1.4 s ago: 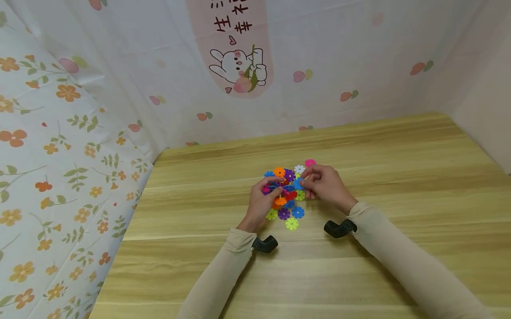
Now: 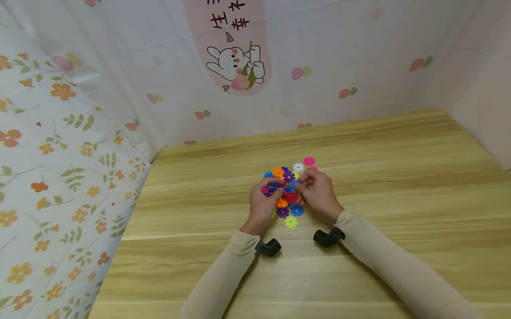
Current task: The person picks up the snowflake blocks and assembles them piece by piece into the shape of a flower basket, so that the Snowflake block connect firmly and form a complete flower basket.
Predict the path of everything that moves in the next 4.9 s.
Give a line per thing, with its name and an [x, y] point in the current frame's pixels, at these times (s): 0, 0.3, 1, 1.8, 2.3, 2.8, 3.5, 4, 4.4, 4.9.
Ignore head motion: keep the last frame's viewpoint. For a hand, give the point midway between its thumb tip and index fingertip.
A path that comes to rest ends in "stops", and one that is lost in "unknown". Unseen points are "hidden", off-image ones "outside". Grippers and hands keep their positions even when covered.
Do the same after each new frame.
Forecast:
multicolored snowflake block assembly: [282, 187] [280, 187] [292, 165] [278, 175] [273, 185] stops
blue snowflake block: [294, 186] [293, 186] [308, 163] hidden hidden hidden hidden hidden hidden hidden
yellow snowflake block: [298, 193] [298, 193] [298, 193] [298, 193] [298, 193] [298, 193] [299, 193] [298, 186] [292, 182] [291, 182]
left hand: [287, 186] [283, 183] [274, 177] [268, 168] [272, 176] [270, 182] [275, 180] [272, 175] [275, 175] [277, 175]
right hand: [300, 186] [297, 186] [311, 165] [297, 184] [300, 190] [301, 194] [301, 194] [303, 186] [297, 181] [295, 181]

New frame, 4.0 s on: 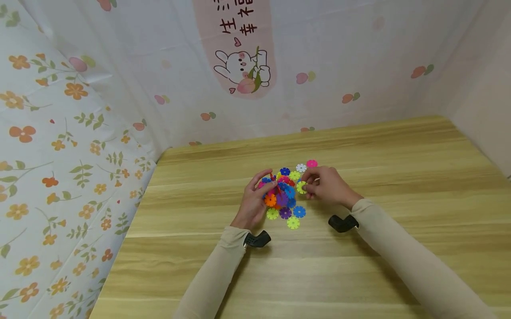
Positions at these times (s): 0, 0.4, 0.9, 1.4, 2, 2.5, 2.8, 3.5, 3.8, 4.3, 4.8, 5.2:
yellow snowflake block: [301, 187] [296, 183] [295, 183] [295, 184] [295, 178] [292, 175] [284, 172] [285, 171] [286, 171] [287, 170] [290, 172] [292, 173]
blue snowflake block: [299, 212] [299, 212] [299, 212] [299, 212] [299, 212] [299, 212] [299, 212] [302, 212] [305, 210] [303, 185] [299, 182] [298, 183]
right hand: [306, 187] [300, 182] [299, 182] [301, 182] [299, 175] [300, 177] [302, 200] [304, 214] [308, 213] [307, 188] [303, 178] [303, 181]

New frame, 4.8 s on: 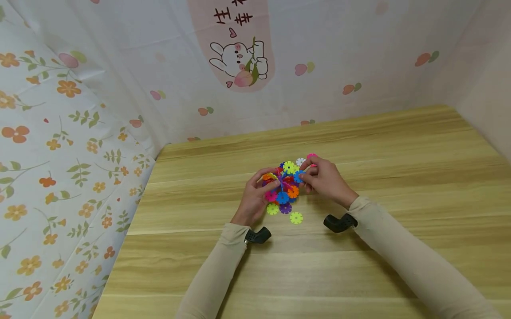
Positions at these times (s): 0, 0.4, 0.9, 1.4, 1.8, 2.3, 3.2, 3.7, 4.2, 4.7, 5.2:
yellow snowflake block: [290, 167] [292, 168] [293, 169] [290, 171] [285, 172] [281, 172] [278, 166] [276, 165] [278, 164] [278, 165] [269, 163]
blue snowflake block: [299, 177] [298, 178] [299, 179] [301, 178] [297, 177] [294, 176] [291, 169] [288, 167] [290, 166] [290, 166] [282, 164]
pink snowflake block: hidden hidden hidden hidden hidden [316, 168] [316, 172] [310, 173] [299, 174] [298, 176] [289, 171]
left hand: [281, 175] [284, 177] [285, 177] [290, 183] [289, 186] [286, 186] [285, 179] [283, 175] [285, 175] [288, 176] [279, 173]
right hand: [303, 173] [303, 176] [302, 176] [303, 173] [304, 170] [321, 169] [318, 175] [314, 172] [303, 172] [303, 175] [301, 180]

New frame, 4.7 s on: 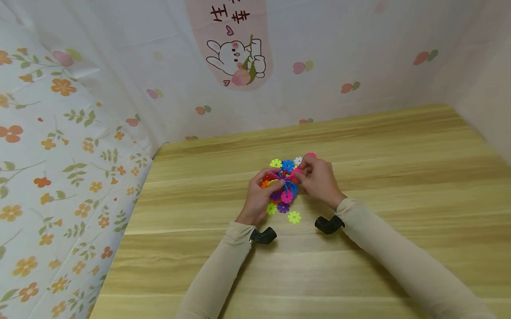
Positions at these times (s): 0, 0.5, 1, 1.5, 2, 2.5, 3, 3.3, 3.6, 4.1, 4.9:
multicolored snowflake block assembly: [282, 183] [276, 181] [275, 180] [273, 180] [273, 179] [275, 180] [279, 181] [281, 179] [285, 181] [284, 191] [278, 185]
yellow snowflake block: [275, 164] [267, 163] [266, 163] [260, 165] [259, 165] [262, 165] [266, 165] [267, 165] [270, 176] [265, 186] [258, 184]
blue snowflake block: [288, 166] [280, 164] [277, 163] [272, 163] [271, 162] [274, 162] [277, 162] [277, 161] [277, 165] [272, 174] [262, 178]
pink snowflake block: [296, 175] [287, 171] [287, 169] [283, 167] [282, 166] [286, 166] [288, 167] [289, 164] [290, 164] [282, 171] [271, 167]
yellow snowflake block: [294, 216] [294, 216] [293, 215] [293, 214] [293, 175] [291, 176] [293, 177] [295, 173] [299, 171] [292, 176] [283, 168]
left hand: [286, 175] [277, 173] [273, 172] [273, 174] [272, 174] [276, 174] [281, 175] [281, 174] [282, 174] [287, 182] [279, 177]
right hand: [301, 175] [299, 179] [298, 219] [296, 211] [298, 175] [296, 176] [297, 177] [300, 171] [302, 168] [294, 171] [305, 176]

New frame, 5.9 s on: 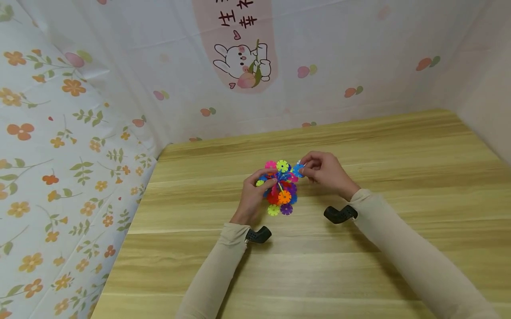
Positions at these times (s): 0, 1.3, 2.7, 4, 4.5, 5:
yellow snowflake block: [259, 183] [267, 183] [266, 195] [271, 192] stops
yellow snowflake block: [282, 166] [289, 167] [271, 167] [275, 165] stops
blue snowflake block: [299, 169] [296, 174] [282, 170] [285, 167] stops
pink snowflake block: hidden hidden [311, 159] [309, 163] [299, 174] [296, 177]
right hand: [303, 169] [301, 173] [313, 159] [308, 165] [302, 171] [301, 176]

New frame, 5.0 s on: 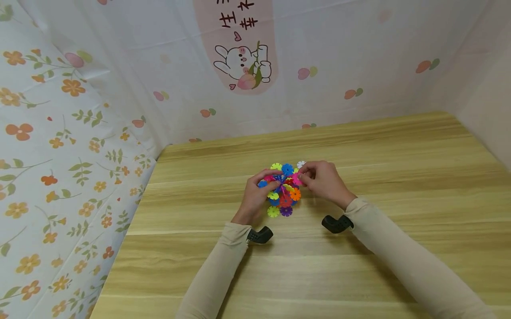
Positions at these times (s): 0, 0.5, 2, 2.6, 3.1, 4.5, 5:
multicolored snowflake block assembly: [280, 185] [281, 184] [271, 179] [276, 178] [277, 179] [275, 179] [266, 174]
yellow snowflake block: [273, 196] [273, 196] [267, 189] [274, 189] [275, 190] [284, 187] [276, 181]
yellow snowflake block: [276, 167] [277, 166] [262, 162] [268, 160] [269, 161] [259, 178] [249, 175]
blue snowflake block: [287, 169] [288, 169] [273, 162] [279, 161] [281, 162] [263, 167] [253, 162]
pink snowflake block: [296, 179] [294, 181] [283, 168] [290, 167] [290, 168] [274, 164] [264, 159]
blue snowflake block: hidden hidden [298, 188] [294, 177] [293, 180] [284, 167] [273, 160]
left hand: [283, 177] [284, 176] [270, 171] [276, 170] [279, 170] [274, 174] [265, 169]
right hand: [301, 177] [298, 178] [302, 187] [298, 177] [297, 178] [298, 172] [289, 212]

